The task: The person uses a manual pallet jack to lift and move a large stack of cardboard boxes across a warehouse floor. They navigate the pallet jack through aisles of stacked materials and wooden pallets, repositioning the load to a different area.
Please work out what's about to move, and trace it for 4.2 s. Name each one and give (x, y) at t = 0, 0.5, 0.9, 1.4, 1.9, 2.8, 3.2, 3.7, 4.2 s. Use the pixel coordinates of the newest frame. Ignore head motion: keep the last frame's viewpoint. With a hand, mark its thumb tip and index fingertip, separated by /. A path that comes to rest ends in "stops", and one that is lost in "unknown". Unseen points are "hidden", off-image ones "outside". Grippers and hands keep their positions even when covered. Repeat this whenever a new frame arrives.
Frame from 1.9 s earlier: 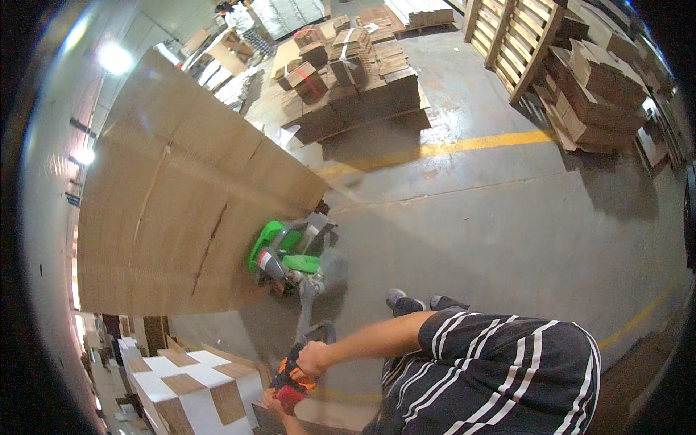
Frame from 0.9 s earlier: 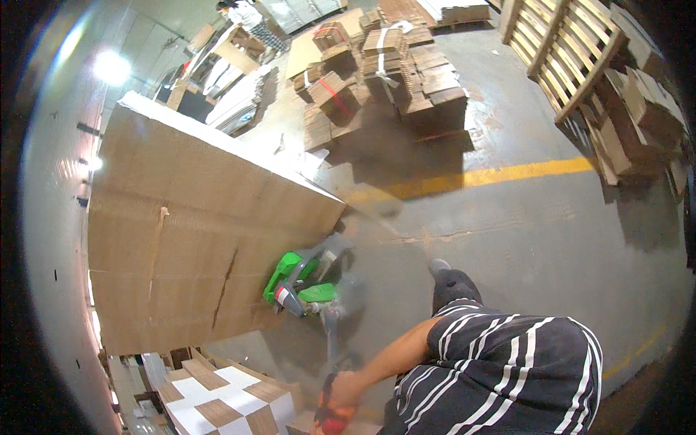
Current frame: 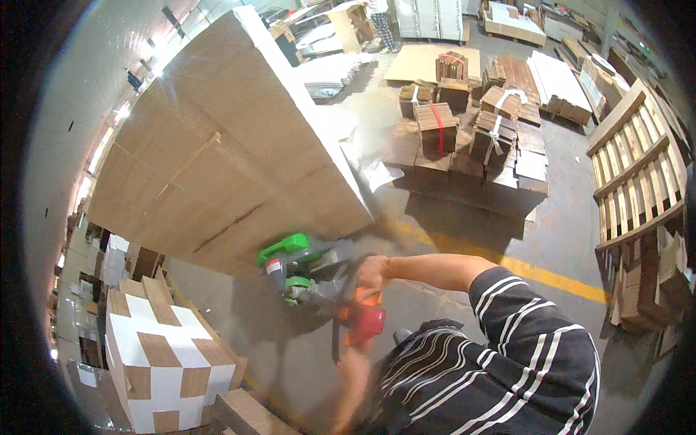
green pallet jack with orange handle: (296, 272) (271, 262) (252, 256) (231, 249) (222, 234) (203, 216) (189, 217) (181, 212) (179, 202)
tall stack of white-sided cardboard boxes: (231, 158) (212, 153) (192, 155) (172, 169) (168, 160) (156, 164) (161, 169) (167, 158) (170, 150)
left hand: (362, 353)/(351, 352) (334, 350)/(325, 349) (296, 362)/(285, 365) (255, 351)/(248, 351) (225, 332)/(221, 332) (192, 295)/(188, 298) (185, 277)/(184, 277) (177, 260)/(176, 261) (170, 243)/(169, 242)
right hand: (359, 304)/(369, 288) (331, 306)/(343, 292) (298, 322)/(309, 313) (252, 318)/(271, 311) (243, 312)/(249, 308) (202, 284)/(213, 284) (195, 270)/(207, 269) (188, 261)/(197, 262) (182, 253)/(187, 253)

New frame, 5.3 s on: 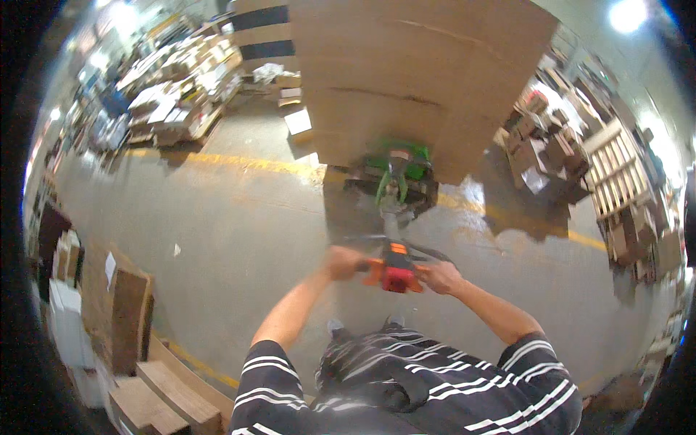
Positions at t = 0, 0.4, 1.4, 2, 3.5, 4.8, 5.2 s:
green pallet jack with orange handle: (395, 179) (406, 172) (404, 174) (417, 177) (468, 248) (600, 298) (623, 288)
tall stack of white-sided cardboard boxes: (408, 76) (416, 77) (413, 76) (400, 63) stops
left hand: (356, 264)/(356, 263) (316, 232)/(313, 229) (318, 231)/(313, 227) (320, 247)/(317, 245) (416, 386)/(409, 391) (600, 336)/(596, 338) (626, 307)/(621, 310)
right hand: (415, 275)/(413, 270) (364, 266)/(373, 243) (367, 251)/(377, 239) (373, 275)/(381, 254) (479, 371)/(477, 362) (604, 302)/(602, 297) (622, 288)/(618, 281)

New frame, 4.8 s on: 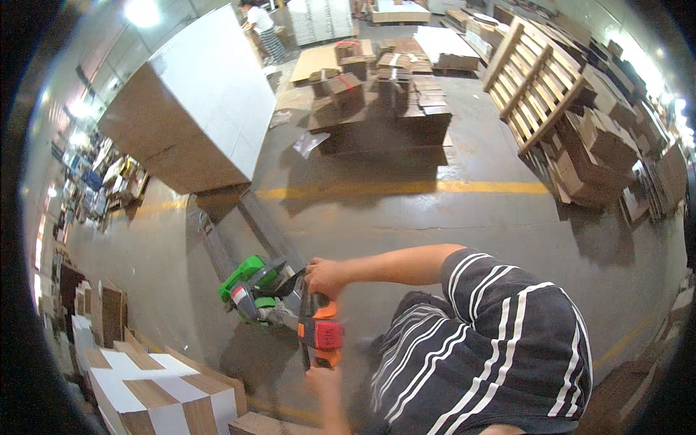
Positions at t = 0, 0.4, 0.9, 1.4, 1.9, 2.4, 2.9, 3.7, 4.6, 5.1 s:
green pallet jack with orange handle: (259, 291) (386, 279) (507, 275) (582, 249) (628, 233) (651, 232) (662, 240) (674, 245) (674, 241) (670, 262)
left hand: (331, 365)/(319, 363) (480, 316)/(465, 321) (563, 289)/(554, 291) (604, 261)/(597, 264) (637, 255)/(635, 257) (656, 262)/(655, 266) (666, 275)/(665, 278) (675, 255)/(673, 260) (674, 234)/(672, 237) (669, 270)/(667, 275)
right hand: (335, 303)/(320, 292) (468, 271)/(442, 259) (543, 235)/(537, 233) (588, 226)/(582, 216) (632, 225)/(627, 218) (655, 242)/(651, 237) (670, 253)/(666, 249) (676, 237)/(672, 235) (670, 226)/(666, 223) (672, 251)/(667, 246)

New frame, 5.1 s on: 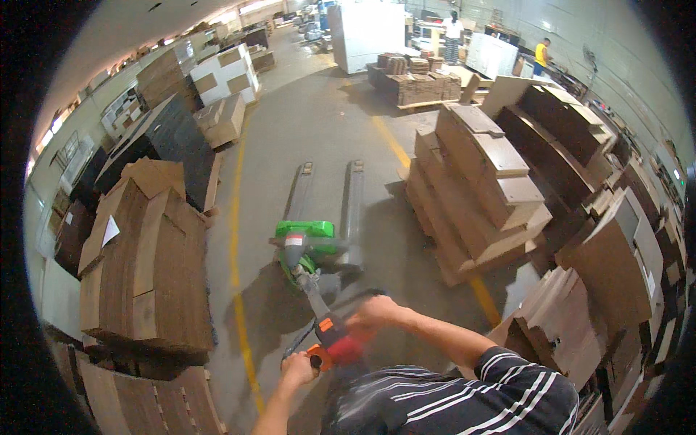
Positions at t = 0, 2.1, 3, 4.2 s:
green pallet jack with orange handle: (304, 246) (271, 104) (279, 75) (314, 55)
left hand: (316, 369)/(306, 361) (225, 133)/(223, 134) (253, 101)/(252, 101) (285, 69)/(284, 69)
right hand: (350, 326)/(368, 321) (244, 126)/(251, 133) (269, 92)/(275, 96) (290, 68)/(296, 71)

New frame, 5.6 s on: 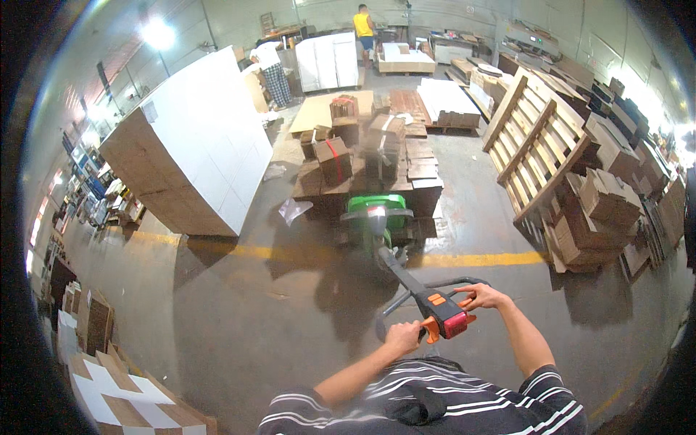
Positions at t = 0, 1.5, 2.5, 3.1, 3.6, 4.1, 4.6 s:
green pallet jack with orange handle: (376, 221) (372, 226) (362, 233) (353, 237) (353, 240) (346, 247) (316, 251)
low pallet of tied cardboard bundles: (368, 169) (371, 177) (359, 178) (348, 181) (350, 184) (344, 190) (303, 195)
left hand: (416, 338)/(411, 330) (387, 339)/(377, 336) (378, 345)/(368, 345) (373, 353)/(363, 351) (369, 361)/(359, 357) (354, 371)/(352, 365) (330, 380)/(328, 372)
right hand: (463, 312)/(453, 291) (435, 331)/(410, 302) (430, 340)/(402, 307) (429, 348)/(399, 315) (421, 355)/(396, 321) (417, 360)/(426, 342) (397, 377)/(410, 356)

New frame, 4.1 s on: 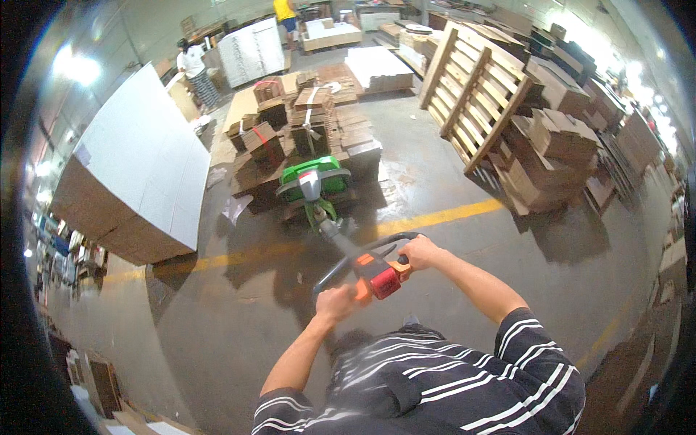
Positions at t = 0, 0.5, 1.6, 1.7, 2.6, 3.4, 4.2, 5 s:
green pallet jack with orange handle: (315, 189) (291, 198) (244, 216) (239, 211) (163, 206) (183, 79) (171, 50) outside
low pallet of tied cardboard bundles: (304, 141) (271, 153) (215, 153) (212, 147) (170, 132) (206, 63) (196, 39) outside
left hand: (351, 300)/(348, 295) (332, 312)/(328, 306) (273, 387)/(275, 378) (264, 395)/(267, 387) (93, 386)/(98, 385) (101, 118)/(106, 117) (118, 73)/(120, 74) outside
right hand: (404, 278)/(407, 261) (391, 296)/(396, 272) (374, 406)/(384, 376) (370, 419)/(381, 389) unknown

